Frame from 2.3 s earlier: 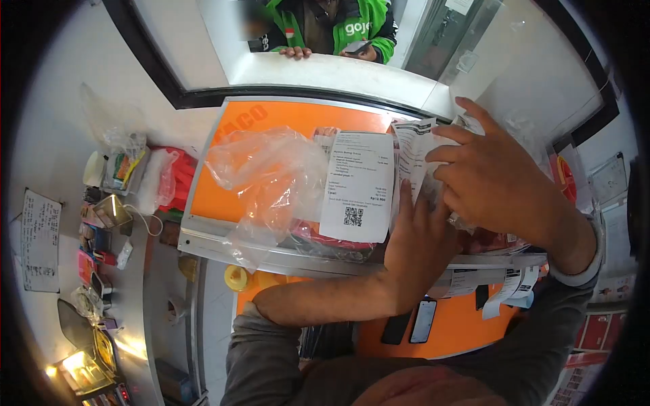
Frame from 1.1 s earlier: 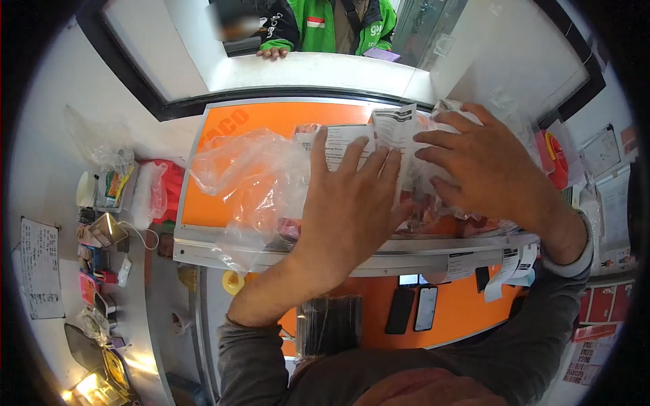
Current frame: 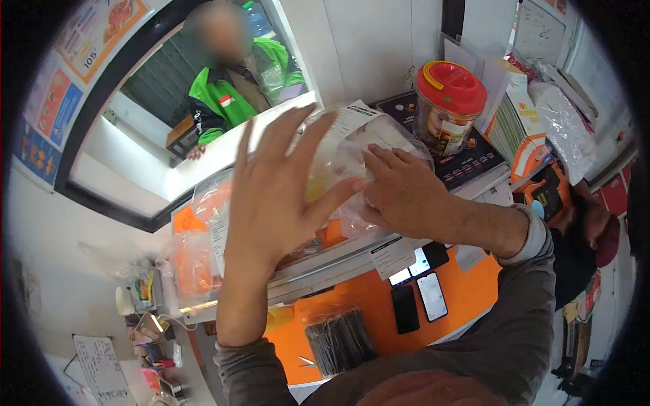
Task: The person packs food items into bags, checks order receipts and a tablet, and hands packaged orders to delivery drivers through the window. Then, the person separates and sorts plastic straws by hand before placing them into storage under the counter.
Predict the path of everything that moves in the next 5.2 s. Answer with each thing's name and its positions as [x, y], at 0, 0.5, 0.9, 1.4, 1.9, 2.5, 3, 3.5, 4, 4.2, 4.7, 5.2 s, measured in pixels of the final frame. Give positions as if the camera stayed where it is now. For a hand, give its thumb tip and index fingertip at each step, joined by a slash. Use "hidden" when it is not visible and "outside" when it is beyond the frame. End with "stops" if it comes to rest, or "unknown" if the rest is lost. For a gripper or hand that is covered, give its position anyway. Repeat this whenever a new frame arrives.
clear bag with large red food box and receipt: [376, 160] [357, 153] [363, 149] [394, 159] [280, 83] [205, 144] [220, 147] stops
clear bag with red box and yellow food: [317, 198] [317, 198] [317, 198] [304, 210] [290, 238] [288, 219] [305, 200] [324, 181] [352, 118] [348, 121] [350, 119] [373, 131]
clear bag with red food box and QR receipt: [210, 231] [210, 231] [210, 231] [210, 231] [210, 231] [210, 231] [210, 231] [210, 231] [210, 231] [210, 231] [308, 202] [331, 162]
left hand: [354, 181]/[324, 115] [365, 195]/[343, 167] [357, 199]/[344, 160] [327, 179]/[305, 145] [297, 175]/[223, 129] [299, 241]/[249, 195] [307, 207]/[265, 168] [343, 115]/[313, 106] [354, 70]/[307, 60] [316, 172]/[268, 135] [320, 231]/[301, 182] [339, 203]/[304, 164]
right hand: [366, 207]/[368, 181] [376, 210]/[373, 178] [373, 209]/[371, 179] [369, 38]/[355, 42] unknown

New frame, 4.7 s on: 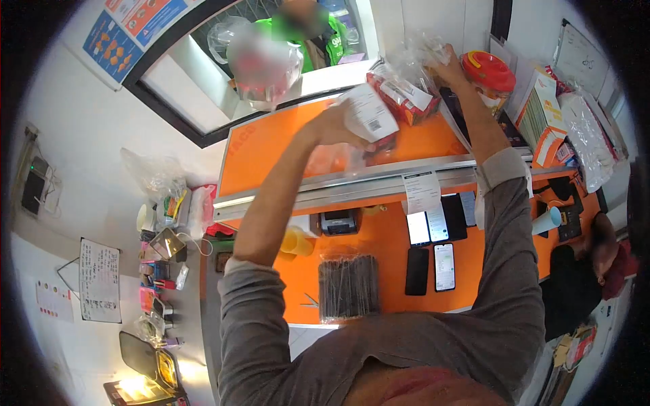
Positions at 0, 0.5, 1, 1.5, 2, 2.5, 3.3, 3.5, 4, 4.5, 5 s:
clear bag with red box and yellow food: [406, 86] [422, 87] [417, 86] hidden hidden hidden hidden hidden hidden hidden hidden
clear bag with red food box and QR receipt: [363, 127] [386, 102] [374, 104] hidden hidden hidden hidden hidden hidden hidden hidden
plastic pack of black straws: [348, 285] [348, 285] [348, 285] [348, 285] [349, 292] [344, 388] [372, 322] [368, 312] hidden hidden hidden
left hand: [369, 143]/[362, 107] [388, 125]/[369, 87] [282, 82]/[271, 64] [315, 283]/[306, 272] [327, 280]/[318, 271] [332, 391]/[336, 384] [328, 286]/[333, 288] [326, 273]/[332, 276] [313, 278]/[318, 280] [339, 310]/[343, 311] [290, 389]/[288, 384]
right hand: [421, 60]/[434, 46] [433, 88]/[455, 55] [416, 290]/[418, 272] [383, 308]/[394, 299] [359, 283]/[369, 262] outside/[356, 384] [384, 335]/[387, 333] [383, 323]/[383, 320] [323, 285]/[327, 282] [369, 356]/[369, 355] [339, 342]/[343, 335]

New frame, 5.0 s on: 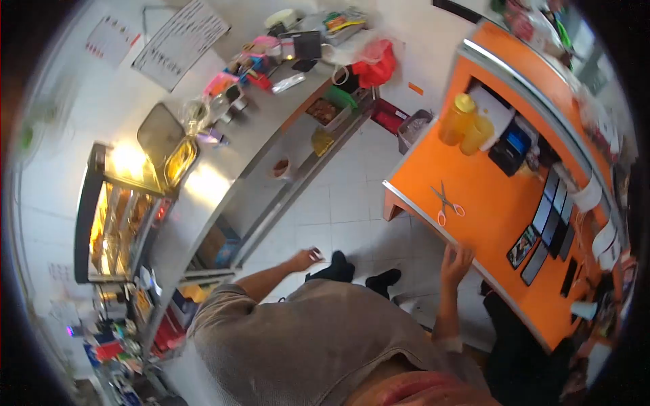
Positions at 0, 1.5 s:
left hand: [321, 265]/[320, 259] [210, 112]/[206, 115]
right hand: [443, 249]/[452, 246] [246, 65]/[248, 61]

